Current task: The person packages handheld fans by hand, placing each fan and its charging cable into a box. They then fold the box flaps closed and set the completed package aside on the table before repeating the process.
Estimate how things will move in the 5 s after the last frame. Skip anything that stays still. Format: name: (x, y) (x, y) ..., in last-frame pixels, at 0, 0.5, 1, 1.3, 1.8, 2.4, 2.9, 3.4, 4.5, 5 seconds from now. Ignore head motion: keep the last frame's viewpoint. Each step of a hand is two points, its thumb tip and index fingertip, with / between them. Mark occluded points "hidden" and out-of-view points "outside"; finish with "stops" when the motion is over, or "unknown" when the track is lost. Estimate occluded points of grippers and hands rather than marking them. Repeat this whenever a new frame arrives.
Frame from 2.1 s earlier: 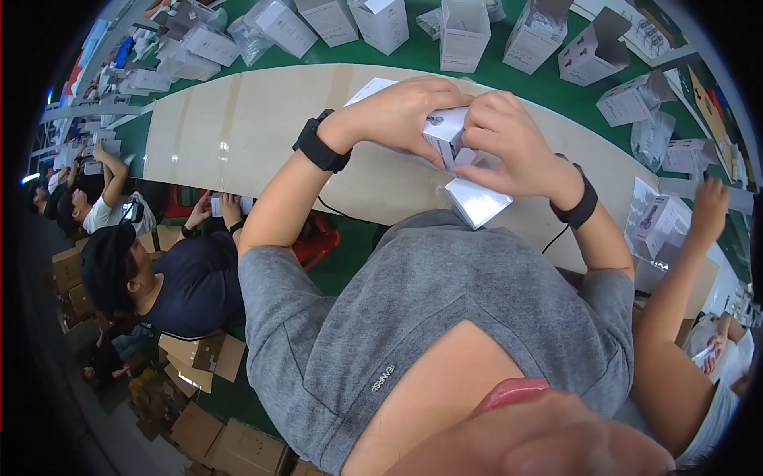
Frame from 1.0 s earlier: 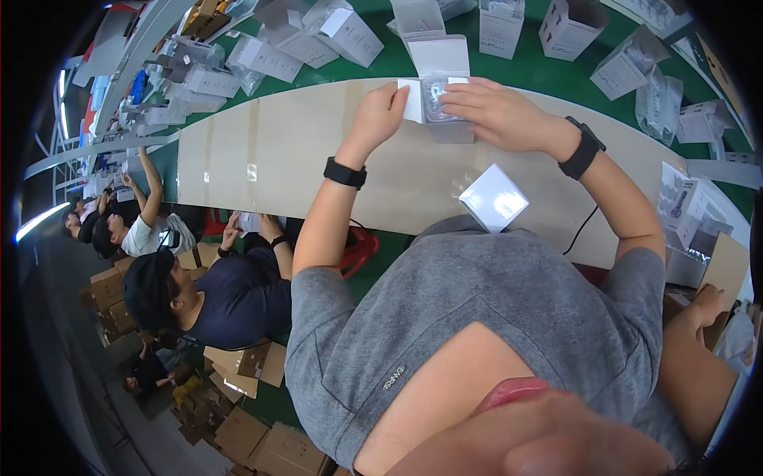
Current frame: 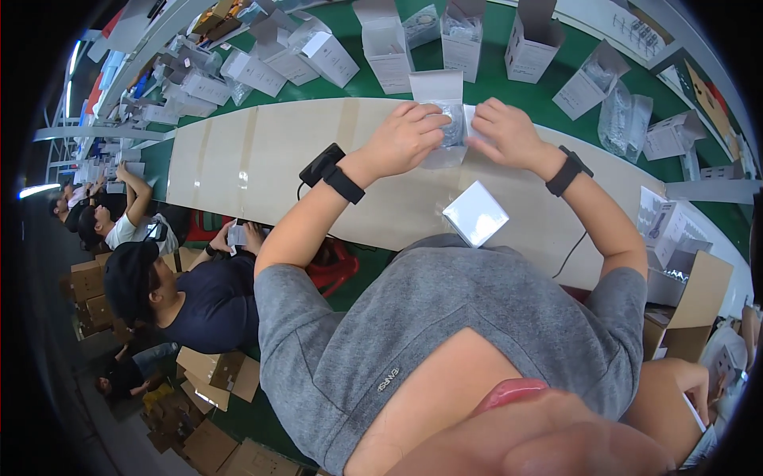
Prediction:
white product box with fan pictures: (444, 133) (447, 133) (447, 142) (492, 169) stops
light blue handheld fan in plastic wrap: (451, 125) (449, 121) (433, 116) (408, 132) (432, 83) (459, 107) (471, 121) (507, 124) (633, 113) (567, 61)
small clear bag with blue cable and leaflet: hidden hidden hidden hidden hidden (465, 139) (470, 143) (450, 122) (491, 135) (511, 168)
left hand: (438, 142)/(440, 133) (436, 127)/(437, 114) (431, 131)/(448, 77) (408, 157)/(323, 79) (404, 108)/(332, 58) (450, 119)/(445, 91) (456, 122)/(459, 96) (452, 116)/(450, 93) (488, 124)/(494, 118) (507, 162)/(498, 141)
right hand: (480, 142)/(476, 128) (478, 126)/(472, 120) (482, 136)/(480, 131) (476, 166)/(470, 147) (443, 113)/(436, 77) (475, 116)/(470, 108) (489, 154)/(487, 150) (547, 89)/(532, 93) (656, 50)/(655, 61) (579, 39)/(579, 34)

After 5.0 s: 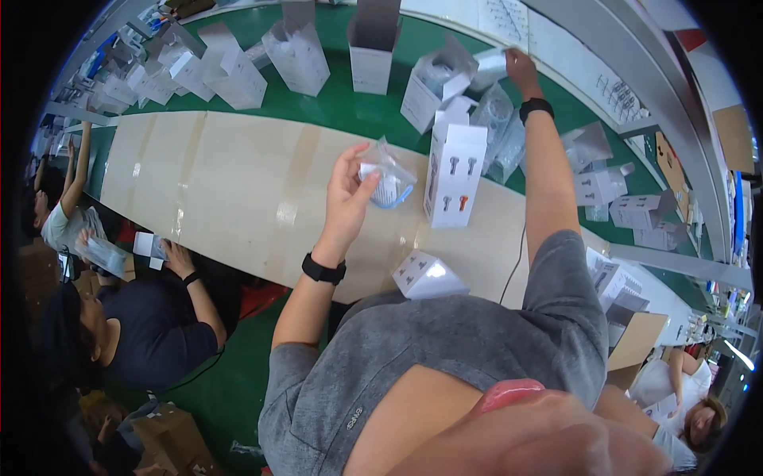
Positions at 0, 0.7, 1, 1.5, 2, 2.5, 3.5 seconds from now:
white product box with fan pictures: (454, 169) (426, 136) (420, 163) (436, 148) (521, 27) hidden hidden
white product box with fan pictures: (429, 277) (429, 277) (429, 277) (429, 277) (465, 274) (476, 249) (507, 319)
light blue handheld fan in plastic wrap: (490, 68) (480, 49) (480, 49) (480, 49) (480, 49) hidden hidden
small clear bag with blue cable and leaflet: (386, 176) (511, 126) (494, 112) hidden hidden hidden hidden
left hand: (382, 169)/(376, 147) (442, 134)/(423, 124) (415, 172)/(416, 138) (420, 184)/(426, 132) (441, 284)/(438, 223) (450, 249)/(446, 224) (456, 268)/(465, 191)
right hand: (510, 47)/(512, 43) (515, 125)/(512, 112) (507, 118)/(510, 99) (491, 156)/(502, 93) (498, 30)/(544, 30) (491, 85)/(493, 51) (483, 258)/(469, 219)

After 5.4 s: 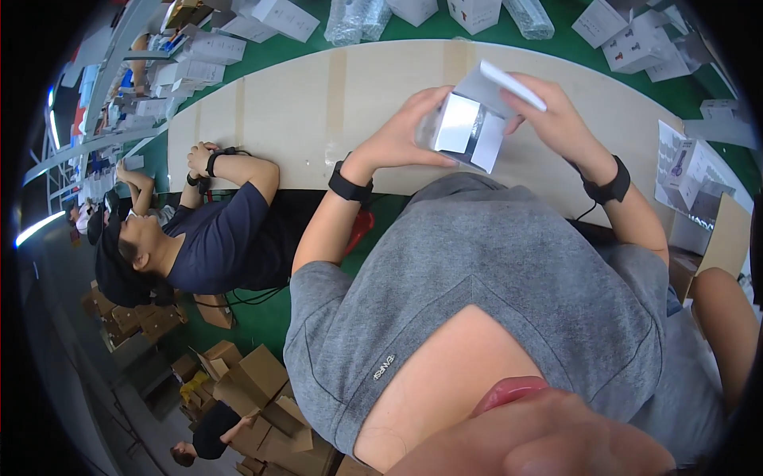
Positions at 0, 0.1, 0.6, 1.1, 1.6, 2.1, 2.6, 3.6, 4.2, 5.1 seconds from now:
white product box with fan pictures: (470, 129) (475, 116) (466, 113) (493, 104) (509, 110) (524, 112) (521, 102) (501, 127) (505, 127) (538, 143)
light blue handheld fan in plastic wrap: hidden hidden (459, 113) (488, 104) (509, 119) (515, 114) (512, 100) (461, 102) (458, 116) (503, 130)
left hand: (457, 161)/(454, 88) (479, 154)/(467, 89) (436, 91)/(445, 96) (461, 84)/(455, 88) (501, 126)/(502, 106) (502, 120)/(490, 110) (499, 114)/(494, 107) (450, 118)/(462, 90) (449, 126)/(460, 103) (497, 140)/(500, 119)
right hand: (495, 121)/(482, 84) (494, 85)/(483, 78) (499, 149)/(481, 123) (526, 141)/(521, 124) (528, 115)/(525, 104) (550, 134)/(543, 126) (528, 102)/(539, 103) (474, 91)/(483, 107) (482, 92)/(483, 102) (538, 167)/(539, 120)

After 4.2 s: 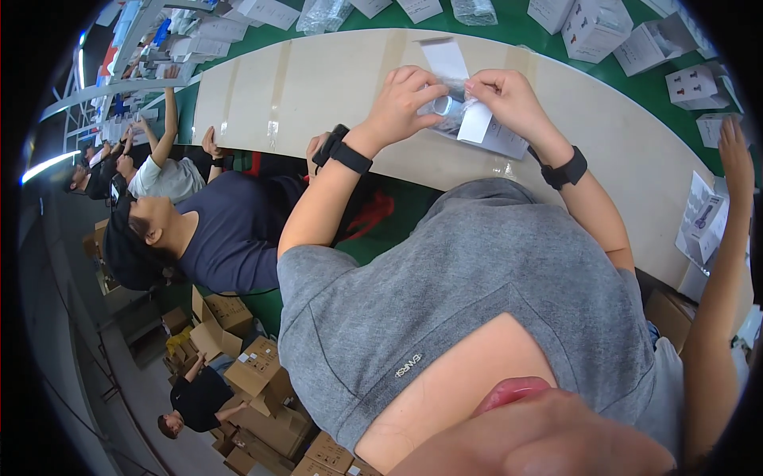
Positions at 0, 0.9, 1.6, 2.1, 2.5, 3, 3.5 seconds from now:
white product box with fan pictures: (483, 119) (508, 135) (516, 148) (525, 108) (541, 137) (574, 146) (658, 101)
light blue handheld fan in plastic wrap: (446, 107) (483, 123) (498, 153) (519, 109) (530, 127) (567, 134) (679, 79)
left hand: (437, 116)/(447, 94) (477, 132)/(480, 111) (470, 153)/(484, 139) (518, 128)/(524, 91) (526, 130)/(539, 83) (466, 150)/(453, 120) (466, 183)/(457, 161)
right hand: (467, 85)/(469, 95) (514, 163)/(519, 116) (538, 215)/(551, 155) (540, 143)/(564, 86) (550, 195)/(565, 135) (571, 188)/(589, 142) (652, 107)/(665, 104)

